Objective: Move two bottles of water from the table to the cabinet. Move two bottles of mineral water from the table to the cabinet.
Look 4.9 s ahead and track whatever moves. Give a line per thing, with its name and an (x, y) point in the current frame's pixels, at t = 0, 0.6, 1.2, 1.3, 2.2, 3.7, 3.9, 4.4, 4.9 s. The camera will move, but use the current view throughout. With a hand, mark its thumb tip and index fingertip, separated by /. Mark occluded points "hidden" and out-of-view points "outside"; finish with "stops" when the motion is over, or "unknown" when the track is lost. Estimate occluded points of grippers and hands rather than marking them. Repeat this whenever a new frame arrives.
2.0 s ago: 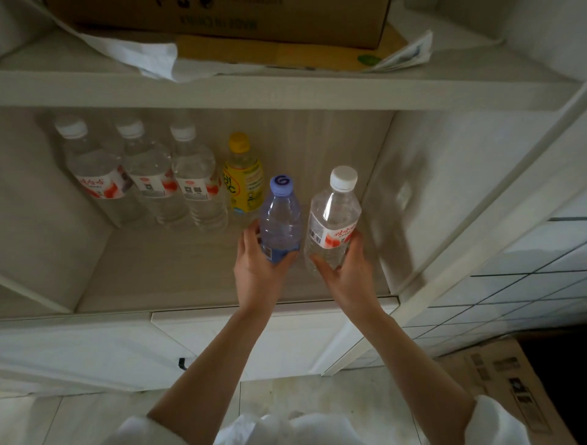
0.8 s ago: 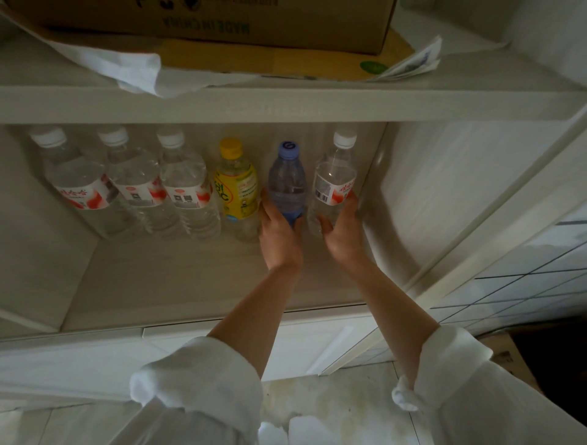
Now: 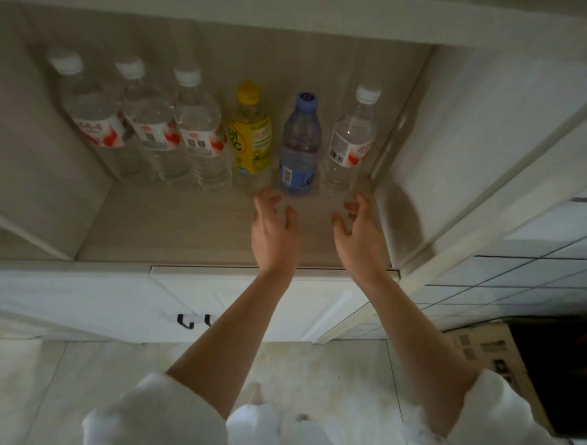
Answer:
left hand: (284, 210)/(272, 190) outside unknown
right hand: (334, 213)/(356, 191) (299, 395)/(287, 362) outside unknown

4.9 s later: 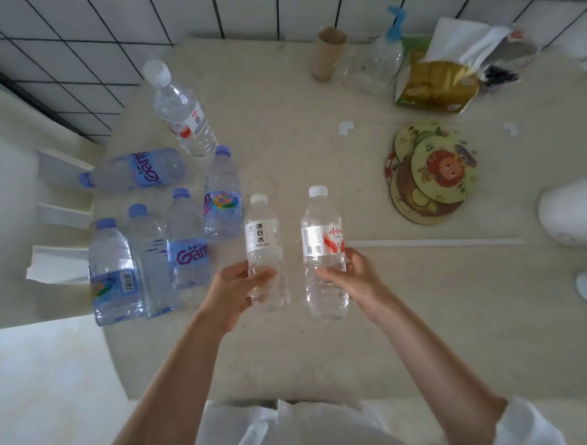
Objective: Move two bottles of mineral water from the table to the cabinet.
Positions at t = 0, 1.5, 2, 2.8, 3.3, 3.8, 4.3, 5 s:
white-capped bottle with white label and black characters: (265, 250) outside outside outside hidden hidden hidden hidden
white-capped bottle with red and white label: (324, 252) outside outside hidden hidden hidden hidden hidden
left hand: (274, 275)/(273, 269) outside outside outside unknown
right hand: (315, 272)/(321, 259) outside outside unknown

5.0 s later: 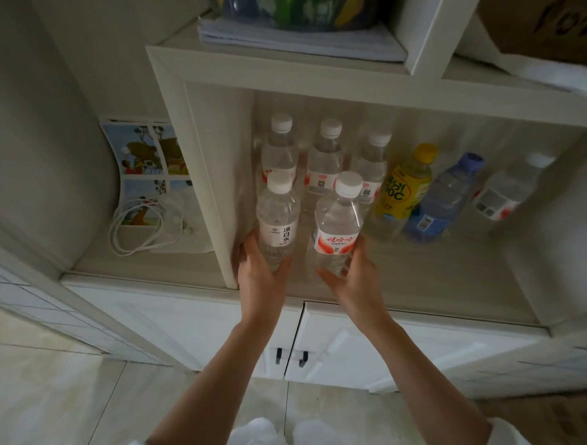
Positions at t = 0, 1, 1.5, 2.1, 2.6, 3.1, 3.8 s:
white-capped bottle with white label and black characters: (277, 223) (276, 198) (277, 197) (277, 197) hidden hidden hidden
white-capped bottle with red and white label: (338, 228) (321, 199) (322, 198) hidden hidden hidden hidden
left hand: (291, 256)/(259, 232) (286, 232)/(263, 210) (267, 285)/(261, 267) outside unknown
right hand: (312, 269)/(341, 229) (303, 245)/(334, 218) (308, 292)/(318, 266) outside unknown

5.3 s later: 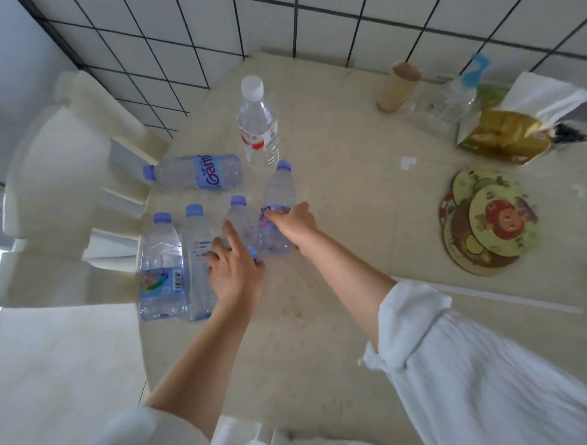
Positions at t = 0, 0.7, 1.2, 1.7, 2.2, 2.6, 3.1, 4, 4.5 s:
blue-capped Ganten bottle: (240, 234) (238, 238) (260, 280) (267, 327) outside outside outside hidden hidden
blue-capped Ganten bottle with colorful label: (277, 209) (292, 226) (325, 285) (334, 377) outside outside outside hidden hidden
left hand: (257, 260)/(222, 224) (252, 260)/(220, 218) (278, 290)/(248, 255) (275, 371)/(269, 325) outside outside outside unknown
right hand: (265, 211)/(291, 212) (277, 237)/(292, 234) (309, 294)/(323, 285) (309, 389)/(332, 372) outside outside outside unknown

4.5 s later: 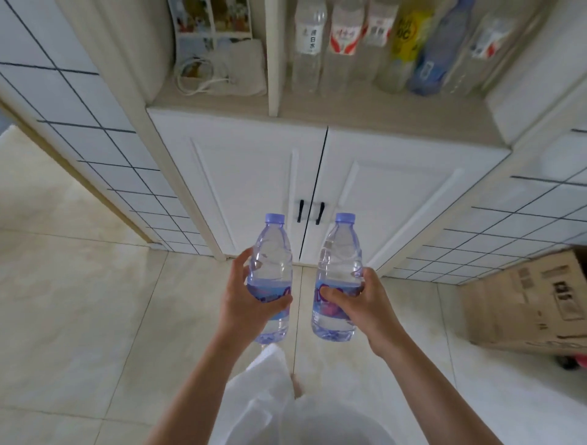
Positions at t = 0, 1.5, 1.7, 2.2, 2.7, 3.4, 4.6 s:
blue-capped Ganten bottle: (271, 279) (387, 60) (385, 63) (382, 61) (380, 52) (380, 52) hidden
blue-capped Ganten bottle with colorful label: (338, 278) (426, 67) (420, 72) (416, 71) (413, 60) (413, 56) hidden
left hand: (293, 303)/(260, 255) (406, 81)/(376, 50) (400, 89)/(378, 52) (393, 88)/(365, 63) (385, 83)/(360, 54) (368, 94)/(360, 77) (296, 431)/(284, 423)
right hand: (321, 293)/(343, 275) (402, 91)/(427, 71) (396, 95)/(423, 75) (395, 101)/(425, 74) (391, 89)/(419, 69) (406, 97)/(421, 86) (319, 361)/(302, 349)

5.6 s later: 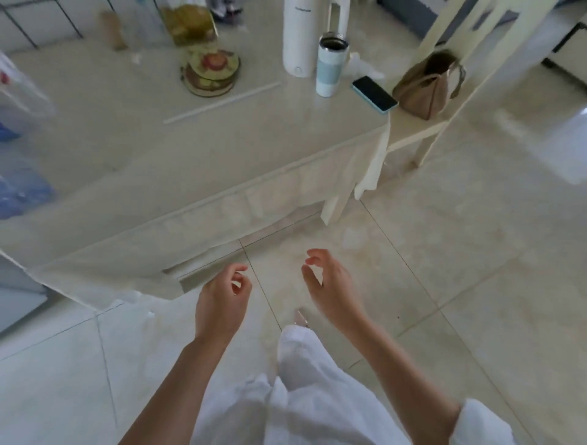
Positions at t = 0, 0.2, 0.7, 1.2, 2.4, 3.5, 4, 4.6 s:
blue-capped bottle with rainbow picture label: (7, 197) (7, 197) (7, 197) (7, 197) outside (49, 164) (97, 168) (194, 204)
slim clear bottle with light blue cap: (29, 182) (29, 182) (29, 182) (29, 182) (28, 182) (105, 141) (147, 155) (237, 242)
left hand: (242, 277)/(246, 271) (232, 240)/(234, 235) (163, 200)/(166, 194) (43, 187)/(45, 182) (6, 180)/outside (47, 152)/(31, 155) (88, 162)/(87, 160) (179, 217)/(191, 185)
right hand: (304, 268)/(308, 254) (289, 223)/(290, 213) (212, 169)/(214, 163) (91, 150)/(101, 147) outside/(34, 173) (79, 138)/(99, 129) (123, 152)/(141, 144) (205, 237)/(236, 238)

